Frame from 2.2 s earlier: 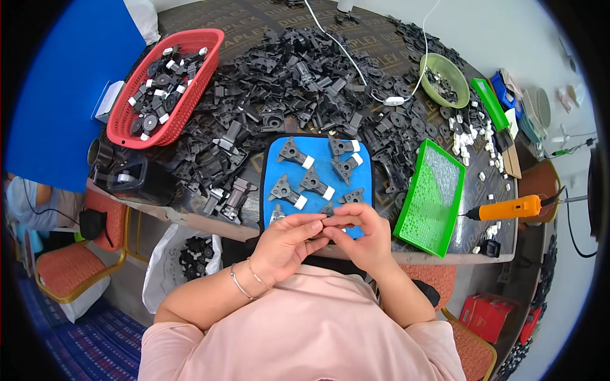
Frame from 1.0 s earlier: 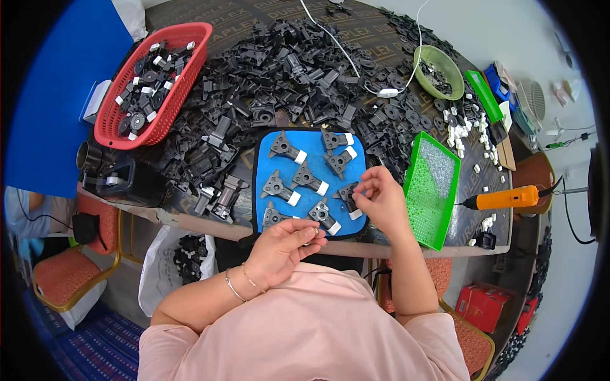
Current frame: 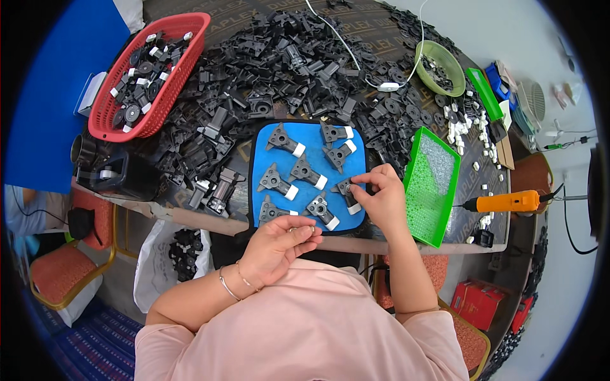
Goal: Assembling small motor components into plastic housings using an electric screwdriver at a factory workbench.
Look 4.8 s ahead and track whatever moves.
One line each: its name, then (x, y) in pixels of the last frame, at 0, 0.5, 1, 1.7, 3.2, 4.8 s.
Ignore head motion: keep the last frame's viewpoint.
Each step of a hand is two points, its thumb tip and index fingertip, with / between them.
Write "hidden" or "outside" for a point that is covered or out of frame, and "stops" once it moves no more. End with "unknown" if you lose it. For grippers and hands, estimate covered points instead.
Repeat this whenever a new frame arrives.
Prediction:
handful of small metal bearings: hidden (310, 224) (308, 224) (305, 225) (269, 219) (243, 214)
left hand: (305, 228)/(311, 223) (302, 224)/(310, 218) (299, 223)/(307, 216) (297, 224)/(304, 217) (268, 208)/(277, 195) (233, 202)/(249, 185)
right hand: (354, 189)/(357, 180) (332, 218)/(334, 206) (315, 232)/(313, 221) (329, 212)/(331, 204) (312, 172)/(315, 163) (277, 192)/(273, 180)

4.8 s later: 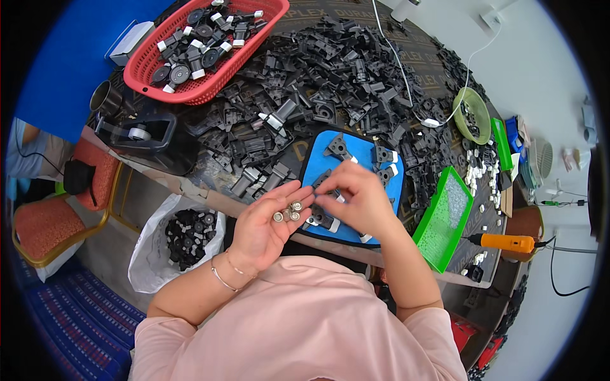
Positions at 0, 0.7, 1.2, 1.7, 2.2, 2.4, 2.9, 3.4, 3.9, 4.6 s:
handful of small metal bearings: (288, 212) (298, 213) (305, 213) (293, 198) (295, 200) (298, 200) (310, 197) (304, 194) (310, 190) hidden
small metal bearing: hidden hidden hidden hidden hidden hidden (316, 188) (337, 152) stops
left hand: (282, 198)/(298, 184) (295, 202)/(299, 187) (297, 209)/(300, 193) (286, 198)/(287, 180) (289, 198)/(289, 180) (291, 197)/(293, 180) (300, 196)/(303, 179) (298, 190)/(300, 174) (301, 187)/(304, 172) (323, 202)/(323, 185)
right hand: (324, 197)/(323, 185) (312, 212)/(311, 204) (313, 214)/(311, 208) (323, 217)/(325, 210) (321, 218)/(325, 208) (322, 211)/(324, 201) (326, 186)/(325, 183) (343, 152)/(349, 149) (328, 186)/(326, 173) (327, 202)/(330, 197)

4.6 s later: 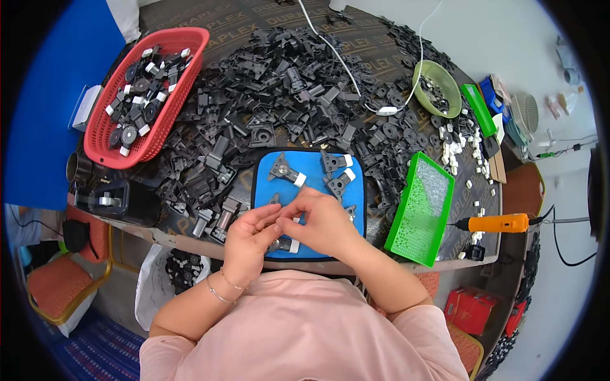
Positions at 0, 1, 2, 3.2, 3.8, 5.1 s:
left hand: (279, 225)/(278, 207) (289, 217)/(291, 197) (288, 215)/(290, 197) (278, 211)/(284, 195) unknown
right hand: (281, 225)/(285, 219) (346, 184)/(346, 179) (338, 187)/(345, 179) (335, 162)/(343, 160) (334, 162)/(339, 159) (497, 98)/(476, 96)

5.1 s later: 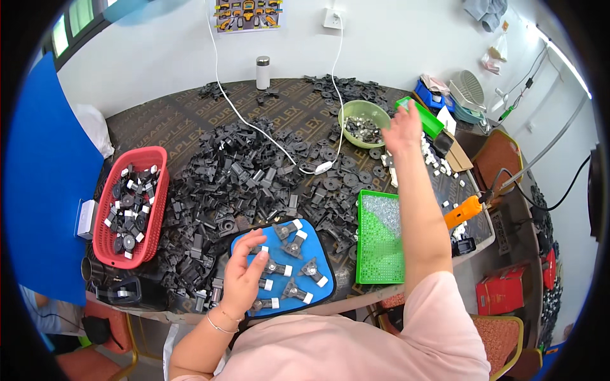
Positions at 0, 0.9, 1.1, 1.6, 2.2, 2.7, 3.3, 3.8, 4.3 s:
black round plastic cover: hidden hidden hidden (349, 173) (278, 222) (286, 225) stops
black round plastic cover: hidden hidden hidden hidden hidden hidden (331, 182) (334, 183) (295, 247)
left hand: (265, 255)/(267, 238) (397, 375)/(395, 367) (340, 344)/(357, 330) (277, 292)/(276, 274) (272, 218)/(271, 213) (269, 217)/(261, 205) (254, 230)/(250, 218) (253, 236)/(248, 226) (253, 243)/(249, 232)
right hand: (412, 103)/(398, 111) (430, 234)/(448, 228) (368, 213)/(368, 204) (351, 179)/(352, 171) (289, 234)/(277, 202) (290, 238)/(292, 217) (335, 184)/(339, 175) (335, 190)/(336, 175) (310, 245)/(289, 242)

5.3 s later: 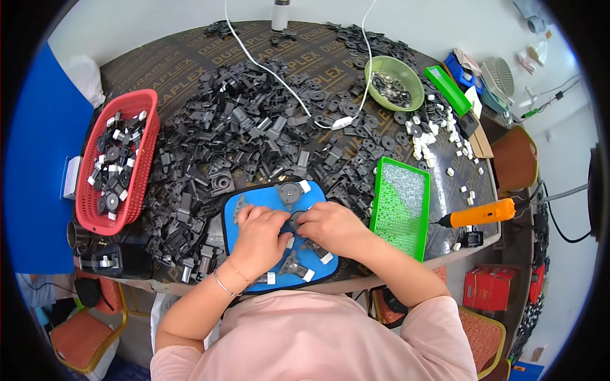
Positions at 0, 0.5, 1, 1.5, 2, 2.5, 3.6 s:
black round plastic cover: hidden (389, 136) (388, 141) (326, 237) (318, 245) stops
left hand: (286, 237)/(288, 219) (269, 234)/(268, 215) (257, 233)/(254, 216) (262, 239)/(259, 224) (265, 246)/(262, 230) (257, 244)/(253, 228) (248, 242)/(244, 225)
right hand: (312, 238)/(303, 232) (384, 143)/(388, 131) (388, 152)/(387, 134) (331, 247)/(330, 220) (313, 254)/(329, 237) (395, 155)/(399, 144) (364, 158)/(361, 148)

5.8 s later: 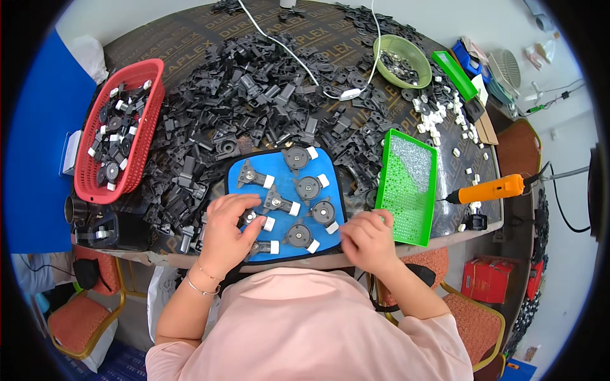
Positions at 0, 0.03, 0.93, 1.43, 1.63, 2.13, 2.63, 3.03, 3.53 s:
black round plastic cover: hidden hidden (365, 218) (361, 228) (351, 204) (276, 203) stops
black round plastic cover: hidden hidden hidden hidden hidden hidden hidden (378, 101) (293, 156)
left hand: (261, 221)/(259, 205) (262, 221)/(259, 205) (251, 222)/(248, 206) (251, 220)/(249, 203) (246, 218)/(241, 203) (230, 223)/(224, 206) (227, 218)/(221, 203) (215, 215)/(208, 200) (230, 207)/(224, 190)
right hand: (346, 239)/(342, 227) (355, 237)/(350, 225) (366, 225)/(370, 216) (359, 236)/(369, 213) (338, 220)/(351, 192) (281, 212)/(287, 191) (364, 117)/(371, 107) (380, 110)/(378, 93) (302, 166)/(294, 138)

